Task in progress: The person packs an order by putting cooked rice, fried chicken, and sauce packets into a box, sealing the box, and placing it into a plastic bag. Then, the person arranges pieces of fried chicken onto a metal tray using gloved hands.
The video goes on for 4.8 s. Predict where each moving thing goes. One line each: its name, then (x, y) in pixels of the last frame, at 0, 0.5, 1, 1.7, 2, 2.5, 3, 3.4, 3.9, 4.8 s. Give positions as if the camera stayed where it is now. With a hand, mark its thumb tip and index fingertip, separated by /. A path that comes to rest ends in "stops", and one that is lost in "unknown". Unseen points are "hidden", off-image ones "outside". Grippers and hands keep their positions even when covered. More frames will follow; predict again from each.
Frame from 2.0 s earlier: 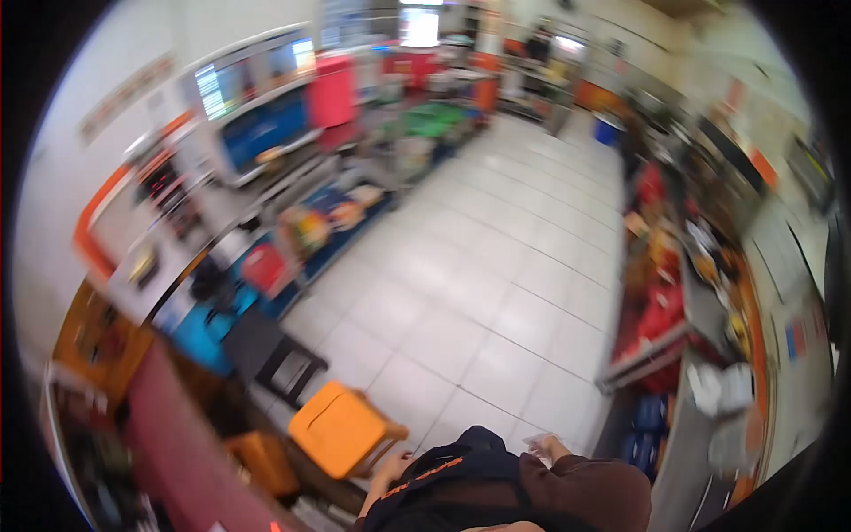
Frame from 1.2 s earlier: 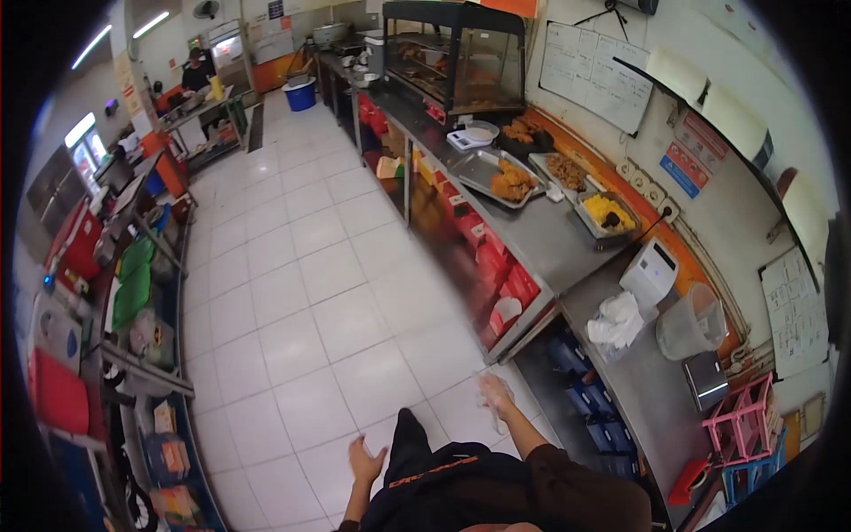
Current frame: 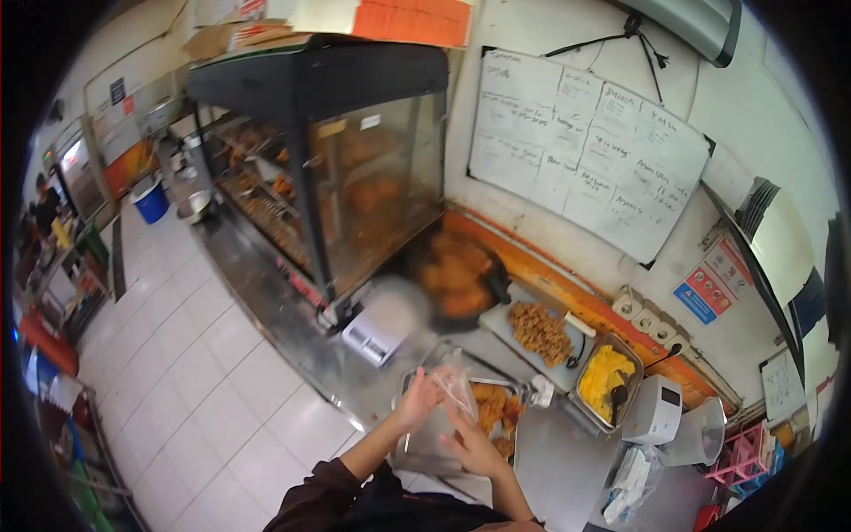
red and white paper meal box: hidden hidden hidden hidden hidden hidden (725, 519) (570, 456) hidden hidden
left hand: (423, 368)/(447, 363) (434, 269)/(422, 262) (505, 238)/(489, 246) unknown
right hand: (444, 437)/(452, 404) (561, 450)/(566, 436) unknown

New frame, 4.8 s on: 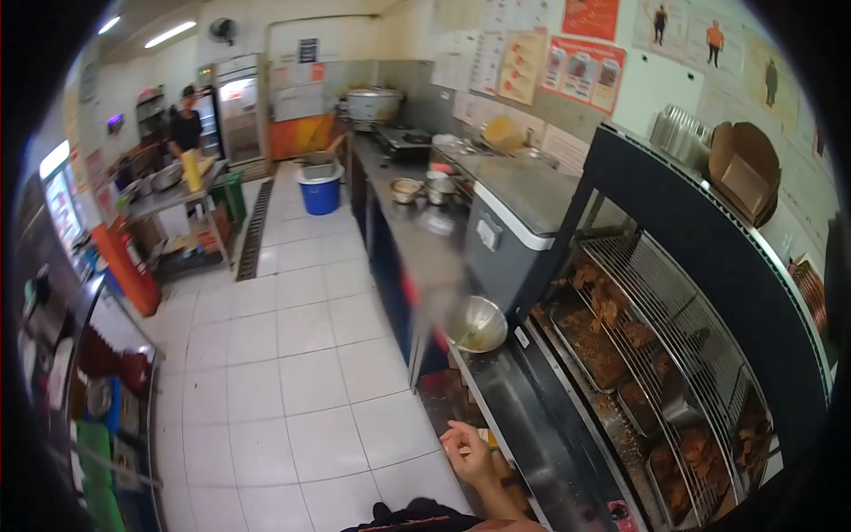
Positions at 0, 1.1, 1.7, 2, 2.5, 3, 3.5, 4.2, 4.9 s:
clear glass panel: (529, 189) (509, 162) (516, 157) (516, 154) (512, 149) (514, 146) (508, 153) (490, 159) (450, 159)
left hand: (319, 525)/(313, 524) (476, 169)/(472, 165) (482, 154)/(479, 147) (485, 150)/(481, 145) (488, 146)/(483, 143) (490, 147)/(488, 141) (487, 156)/(483, 150) (463, 148)/(467, 139) (441, 153)/(436, 159)
right hand: (457, 428)/(460, 410) (517, 223)/(533, 226) (524, 226)/(542, 236) (527, 220)/(544, 231) (517, 211)/(545, 224) (520, 206)/(550, 212) (521, 218)/(537, 220) (532, 213)/(538, 221) (484, 207)/(504, 214)

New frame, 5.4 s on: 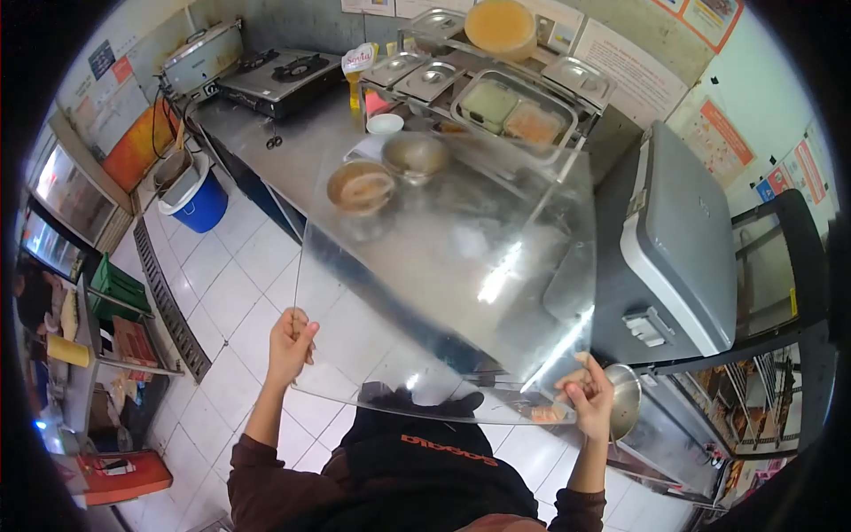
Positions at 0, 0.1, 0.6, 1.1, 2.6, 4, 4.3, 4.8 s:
clear glass panel: (452, 279) (437, 293) (439, 324) (438, 288) (462, 274) stops
grey cooler lid: (689, 233) (689, 233) (689, 233) (689, 233) (718, 211) (701, 213) (694, 242) (690, 240)
paper-wrapped rice portion: hidden hidden hidden hidden hidden (692, 402) (649, 382) (550, 336)
right hand: (569, 383)/(578, 354) (551, 383)/(559, 357) (530, 377)/(533, 360) (525, 336)/(531, 325) (772, 275)/(808, 279) (689, 428)/(690, 377) (651, 411)/(636, 370) (542, 339)/(547, 332)

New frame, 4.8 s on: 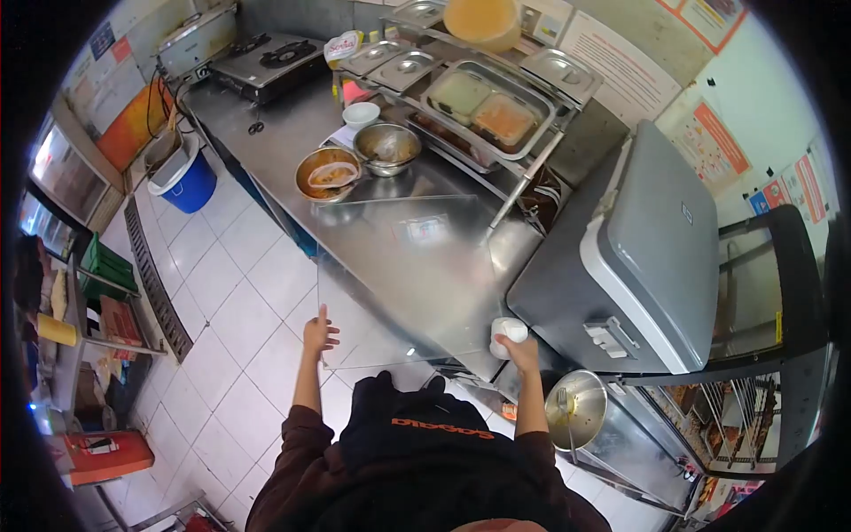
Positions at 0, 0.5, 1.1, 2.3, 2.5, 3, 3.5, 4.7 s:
clear glass panel: (410, 279) (406, 276) (408, 295) (645, 264) (658, 266) hidden hidden hidden
paper-wrapped rice portion: (507, 335) (493, 324) (504, 383) (718, 405) (726, 401) outside (672, 528) hidden
left hand: (324, 306)/(328, 324) (325, 311)/(325, 321) (302, 352)/(309, 357) (573, 176)/(559, 177) (614, 157)/(587, 169) (499, 463)/(494, 456) (611, 515)/(608, 506) (739, 451)/(739, 450)
right hand: (497, 338)/(505, 331) (479, 327)/(494, 319) (482, 384)/(506, 375) (727, 402)/(719, 387) (733, 406)/(728, 388) outside outside/(673, 522) (747, 483)/(748, 480)

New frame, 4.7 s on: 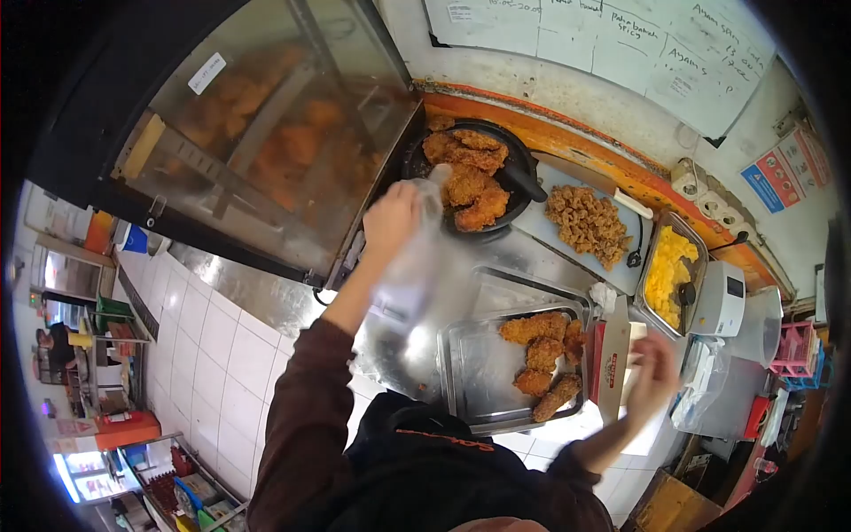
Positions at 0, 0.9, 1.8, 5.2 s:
left hand: (415, 204)/(411, 201) (305, 400)/(303, 393) (218, 357)/(218, 352) unknown
right hand: (627, 342)/(629, 327) (346, 352)/(301, 307) (204, 164)/(212, 146) (219, 173)/(243, 160)

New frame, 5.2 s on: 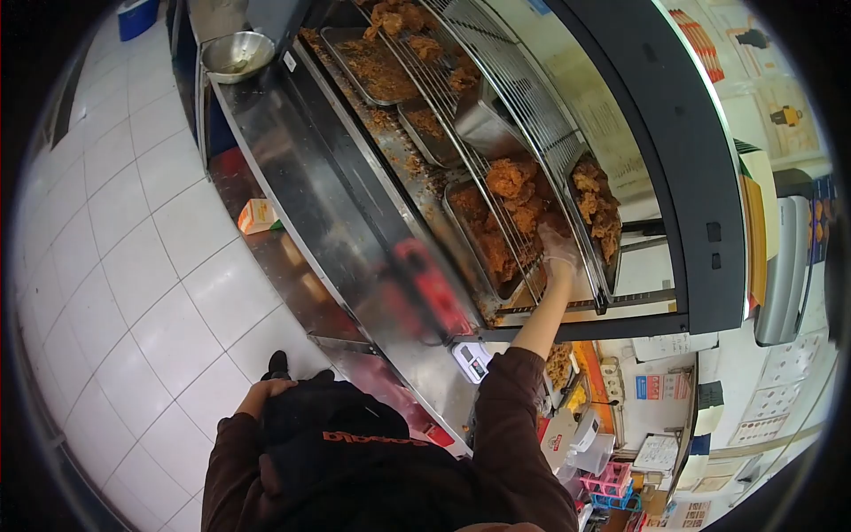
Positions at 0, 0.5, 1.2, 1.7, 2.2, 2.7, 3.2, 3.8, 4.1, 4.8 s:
red and white paper meal box: (558, 439) (558, 439) (558, 439) (558, 439) (558, 439) (558, 439) (558, 439) (558, 439) (558, 439) (549, 461)
paper-wrapped rice portion: hidden hidden hidden hidden (578, 455) hidden hidden hidden hidden (555, 474)
fried chicken piece: (552, 226) (550, 230) (550, 366) (600, 463) (585, 442) hidden hidden hidden hidden (564, 459)
right hand: (548, 224)/(547, 226) (533, 230)/(552, 241) (564, 389)/(552, 360) (598, 457)/(595, 456) (596, 442)/(598, 440) (552, 397)/(558, 383) (547, 310)/(540, 301) (552, 372)/(538, 375) (583, 467)/(574, 464) (544, 478)/(542, 476)

